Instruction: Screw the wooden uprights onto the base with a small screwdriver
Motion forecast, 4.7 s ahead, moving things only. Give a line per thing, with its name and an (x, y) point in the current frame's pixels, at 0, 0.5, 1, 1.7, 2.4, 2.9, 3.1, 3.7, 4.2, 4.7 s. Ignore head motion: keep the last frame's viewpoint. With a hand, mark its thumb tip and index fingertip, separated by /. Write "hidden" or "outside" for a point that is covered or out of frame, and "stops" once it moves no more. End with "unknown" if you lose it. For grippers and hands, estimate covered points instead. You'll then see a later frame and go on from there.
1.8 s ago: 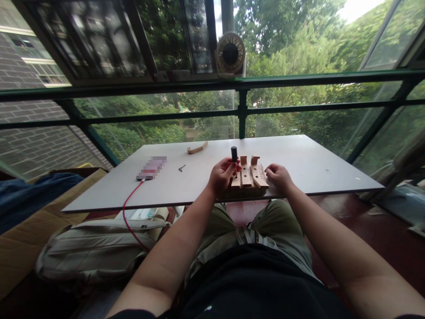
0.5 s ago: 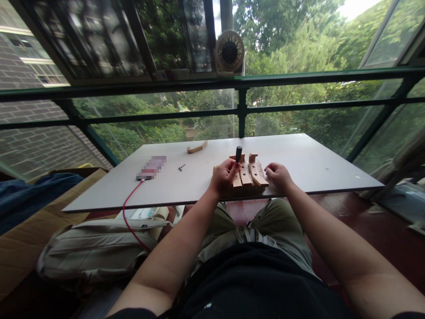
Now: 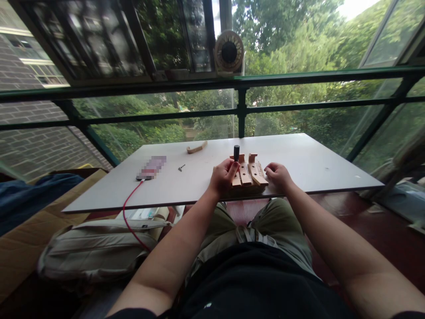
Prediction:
left hand: (238, 164)/(239, 170) (235, 162)/(239, 163) (239, 165)/(238, 164) (237, 165)/(238, 164) (238, 165)/(239, 164) (234, 163)/(238, 164) (234, 163)/(237, 164) (233, 161)/(237, 165) (235, 163)/(239, 162) (227, 180)/(235, 167)
right hand: (266, 170)/(265, 172) (267, 170)/(265, 172) (266, 169)/(266, 172) (266, 170)/(265, 172) (266, 170)/(265, 172) (267, 169)/(265, 171) (269, 161)/(267, 163) (238, 157)/(230, 159) (230, 163)/(241, 165) (228, 156)/(242, 161)

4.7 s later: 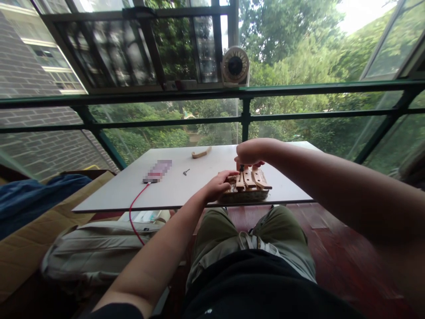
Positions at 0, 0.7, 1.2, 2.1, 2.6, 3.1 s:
left hand: (234, 185)/(240, 173) (239, 192)/(242, 177) (240, 193)/(240, 177) (242, 175)/(243, 175) (244, 175)/(243, 176) (240, 175)/(242, 177)
right hand: (235, 162)/(247, 167) (239, 170)/(240, 165) (236, 168)/(243, 167) (236, 163)/(251, 168) (235, 165)/(247, 168) (238, 160)/(236, 160)

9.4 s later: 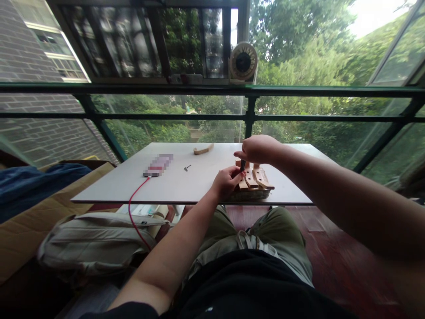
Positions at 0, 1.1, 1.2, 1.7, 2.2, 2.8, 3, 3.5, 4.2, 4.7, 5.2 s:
left hand: (246, 174)/(245, 175) (235, 178)/(241, 175) (235, 178)/(242, 176) (244, 176)/(243, 175) stops
right hand: (233, 155)/(248, 156) (238, 160)/(248, 163) (236, 160)/(247, 162) (233, 160)/(247, 161) (245, 158)/(239, 160) (241, 159)/(246, 163) (242, 159)/(246, 162) (239, 159)/(243, 156) (248, 161)/(244, 161) (239, 162)/(247, 161) (242, 165)/(233, 159)

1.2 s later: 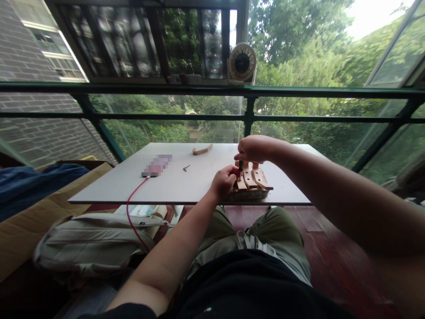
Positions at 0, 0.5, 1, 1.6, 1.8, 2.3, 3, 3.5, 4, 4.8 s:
left hand: (234, 178)/(241, 176) (243, 176)/(242, 174) (244, 175)/(243, 174) (243, 175)/(242, 173) (243, 175)/(242, 174) (243, 176)/(242, 174) (243, 175)/(242, 175) (243, 175)/(243, 175) (242, 175)/(242, 174) (238, 178)/(244, 175)
right hand: (235, 160)/(246, 162) (232, 160)/(246, 161) (244, 158)/(238, 160) (240, 158)/(245, 162) (241, 159)/(245, 162) (238, 158)/(242, 156) (247, 161)/(243, 161) (238, 162)/(246, 161) (241, 165)/(232, 159) (235, 163)/(242, 163)

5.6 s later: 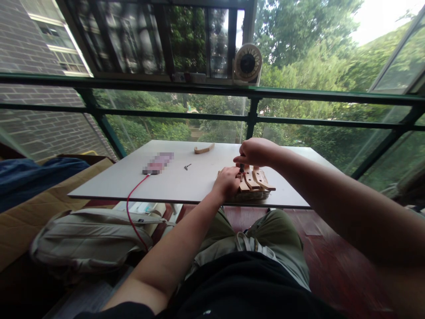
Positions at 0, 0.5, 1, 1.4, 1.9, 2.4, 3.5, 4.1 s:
right hand: (234, 162)/(247, 162) (246, 164)/(243, 165) (234, 161)/(243, 161) (238, 156)/(246, 161) (241, 166)/(232, 165) (234, 171)/(237, 167) (242, 167)/(241, 166) (240, 169)/(237, 171)

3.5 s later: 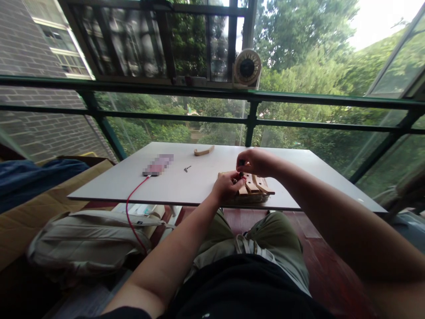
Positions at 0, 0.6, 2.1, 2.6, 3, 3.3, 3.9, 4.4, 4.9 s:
right hand: (241, 169)/(240, 169) (239, 172)/(237, 173) (240, 175)/(249, 176) (244, 165)/(238, 160) (240, 164)/(245, 165) (235, 163)/(248, 164) (236, 167)/(248, 167) (237, 166)/(242, 163) (237, 173)/(241, 165)

